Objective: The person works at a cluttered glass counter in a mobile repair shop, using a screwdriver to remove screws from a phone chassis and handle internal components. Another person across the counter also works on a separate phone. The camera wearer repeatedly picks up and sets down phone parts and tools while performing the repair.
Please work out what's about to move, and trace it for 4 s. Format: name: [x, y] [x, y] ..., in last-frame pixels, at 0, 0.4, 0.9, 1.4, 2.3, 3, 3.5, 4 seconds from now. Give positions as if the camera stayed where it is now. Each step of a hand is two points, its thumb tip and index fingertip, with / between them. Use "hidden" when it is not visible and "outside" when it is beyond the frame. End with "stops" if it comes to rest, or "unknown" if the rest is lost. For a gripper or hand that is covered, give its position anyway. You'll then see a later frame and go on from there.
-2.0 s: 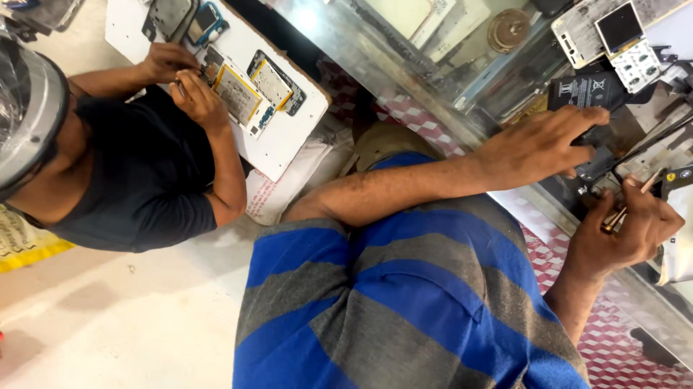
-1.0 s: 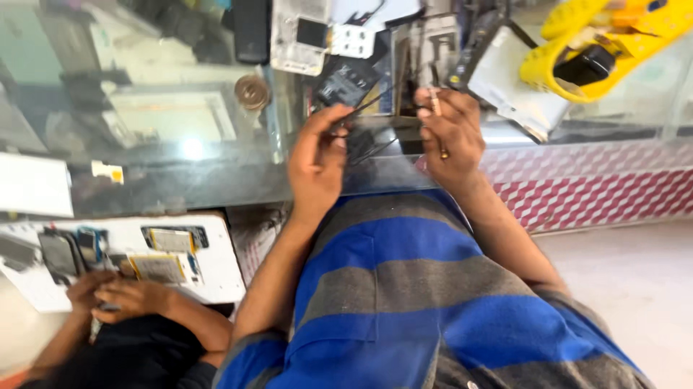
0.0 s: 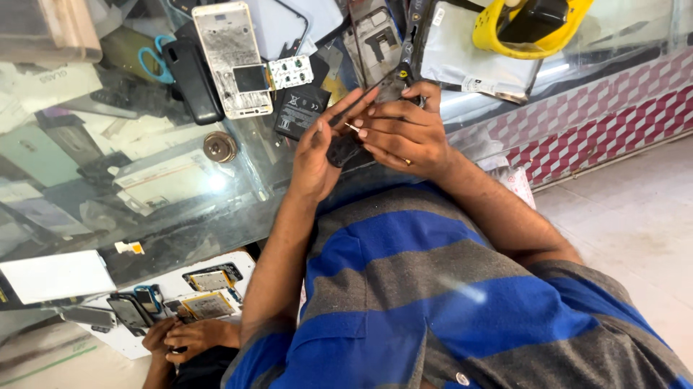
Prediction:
black phone chassis frame: [366, 117] [361, 117] [366, 127] [361, 127] [363, 121] [355, 121] [339, 106] [341, 95]
small gold screwdriver: [378, 143] [379, 140] [372, 155] [381, 149] [380, 134] [396, 119] [408, 104] [357, 173]
left hand: [319, 122]/[358, 92] [310, 118]/[355, 88] [326, 133]/[369, 100] [325, 140]/[370, 105] [320, 127]/[354, 97] [303, 128]/[337, 90] [275, 131]/[317, 82] [276, 134]/[316, 82]
right hand: [364, 138]/[368, 133] [364, 133]/[363, 127] [359, 147]/[357, 145] [367, 142]/[367, 140] [368, 128]/[366, 124] [387, 110]/[387, 105] [396, 103]/[400, 90] [345, 167]/[346, 166]

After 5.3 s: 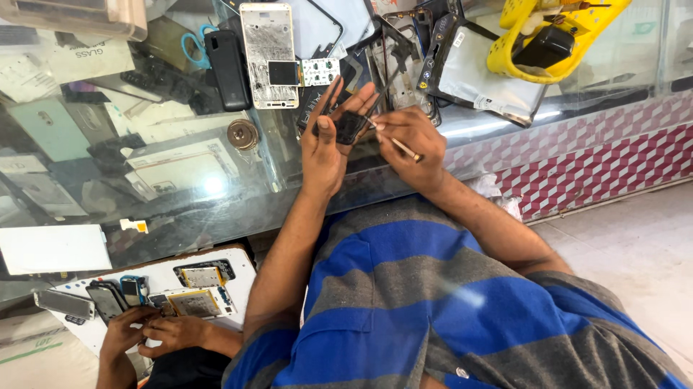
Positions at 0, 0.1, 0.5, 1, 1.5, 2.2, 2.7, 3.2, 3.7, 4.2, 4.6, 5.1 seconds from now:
black phone chassis frame: [365, 86] [368, 87] [371, 91] [376, 91] [382, 93] [379, 92] [378, 93] [378, 90] [377, 88] [374, 87] stops
small gold screwdriver: [394, 140] [393, 143] [405, 137] [412, 130] [419, 120] [412, 129] [411, 128] [410, 129] [409, 129] [411, 131] [411, 133] [407, 137]
left hand: [320, 120]/[339, 78] [323, 121]/[342, 79] [337, 127]/[350, 82] [345, 130]/[358, 86] [359, 130]/[366, 90] [356, 130]/[364, 90] [354, 131]/[363, 90] [355, 131]/[365, 89] [354, 128]/[362, 88] [342, 125]/[358, 85] [342, 125]/[361, 87] [333, 115]/[353, 82]
right hand: [379, 134]/[384, 130] [378, 134]/[383, 130] [388, 128]/[393, 124] [397, 126]/[402, 119] [403, 114]/[410, 110] [394, 125]/[398, 120] [396, 123]/[398, 117] [392, 127]/[395, 120] [393, 124]/[392, 116] [391, 126]/[391, 117] [391, 126]/[392, 118] [387, 130]/[388, 121]

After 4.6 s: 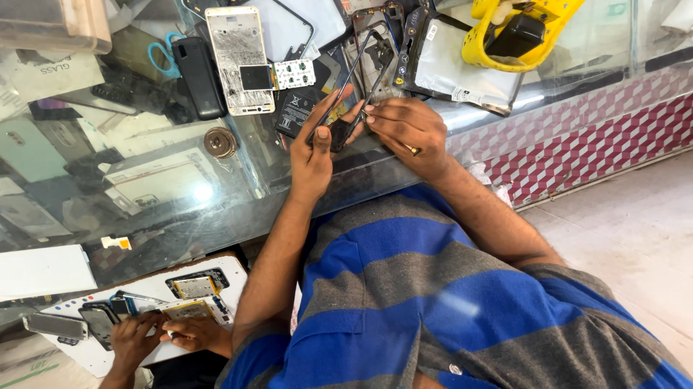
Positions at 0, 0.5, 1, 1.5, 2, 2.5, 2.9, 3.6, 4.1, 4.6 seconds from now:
black phone chassis frame: [350, 91] [347, 92] [351, 92] [351, 94] [338, 86] [345, 99] [332, 91] [353, 124] stops
small gold screwdriver: [391, 134] [388, 139] [390, 136] [392, 136] [424, 100] [424, 93] [412, 96] [435, 94] [428, 96] [431, 92]
left hand: [321, 131]/[337, 91] [310, 122]/[329, 87] [318, 122]/[335, 88] [320, 120]/[336, 88] [298, 115]/[313, 80] [302, 131]/[312, 109] [295, 124]/[297, 105] [304, 126]/[316, 107] [291, 129]/[313, 110] [286, 156]/[304, 103]
right hand: [371, 128]/[371, 121] [367, 133]/[367, 124] [368, 130]/[370, 125] [372, 129]/[368, 123] [407, 102]/[406, 86] [423, 92]/[413, 76] [406, 97]/[407, 84] [415, 104]/[411, 92] [403, 103]/[402, 95] [404, 102]/[408, 81]

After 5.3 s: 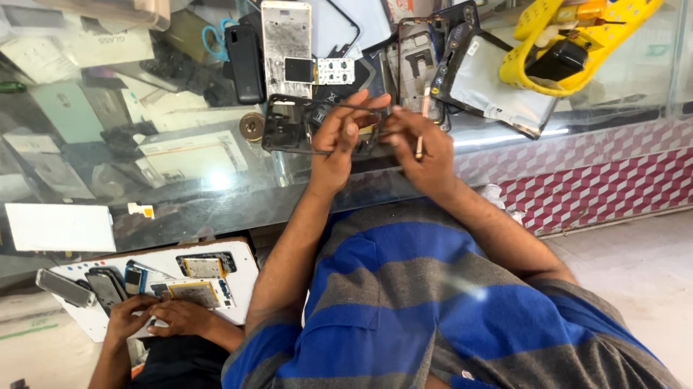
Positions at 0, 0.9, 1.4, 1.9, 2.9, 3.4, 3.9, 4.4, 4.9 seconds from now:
black phone chassis frame: [325, 125] [325, 115] [329, 117] [333, 119] [346, 131] [348, 133] [316, 105] [321, 103] [322, 106]
small gold screwdriver: [422, 123] [400, 150] [406, 140] [408, 138] [408, 138] [407, 139] [426, 127] [407, 139] [405, 139]
left hand: [353, 127]/[365, 93] [331, 149]/[369, 93] [330, 143]/[373, 95] [335, 143]/[376, 99] [355, 151]/[384, 103] [355, 152]/[383, 103] [317, 113]/[361, 96] [353, 120]/[357, 108] [359, 123]/[363, 112]
right hand: [394, 137]/[398, 108] [383, 153]/[385, 144] [386, 140]/[386, 134] [389, 135]/[391, 128] [389, 133]/[393, 129] [390, 137]/[391, 129] [421, 133]/[408, 119] [396, 143]/[401, 132] [393, 142]/[397, 133]

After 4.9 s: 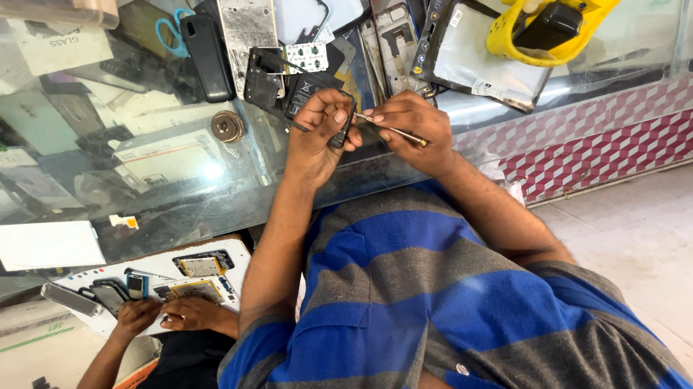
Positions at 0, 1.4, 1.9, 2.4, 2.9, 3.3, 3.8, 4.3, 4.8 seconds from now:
black phone chassis frame: [300, 97] [317, 127] [327, 129] [328, 127] [325, 119] [329, 121] [335, 124] [333, 116] [346, 114]
small gold screwdriver: [390, 128] [399, 115] [397, 118] [397, 121] [393, 121] [395, 122] [393, 121] [399, 114] [399, 115]
left hand: [341, 112]/[344, 100] [356, 112]/[354, 94] [361, 114]/[357, 94] stops
right hand: [378, 131]/[381, 121] [385, 114]/[387, 104] [381, 115]/[383, 107] [380, 115]/[381, 109] [379, 113]/[379, 104] [377, 115]/[379, 109] [379, 114]/[379, 107] [383, 107]/[383, 100] [383, 109]/[384, 104]

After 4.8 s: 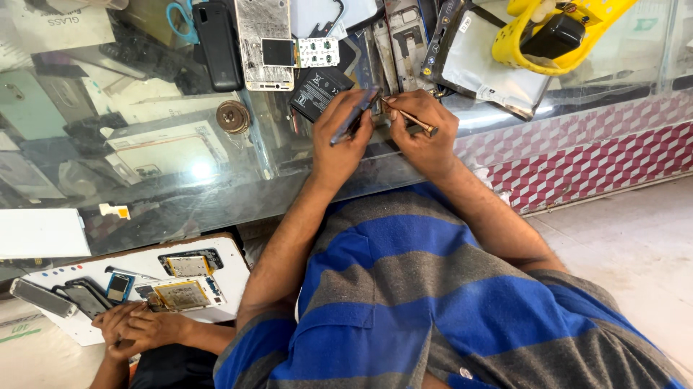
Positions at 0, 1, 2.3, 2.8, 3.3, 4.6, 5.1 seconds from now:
black phone chassis frame: [355, 111] [358, 92] [368, 104] [343, 96] [374, 113] [342, 88] [373, 95]

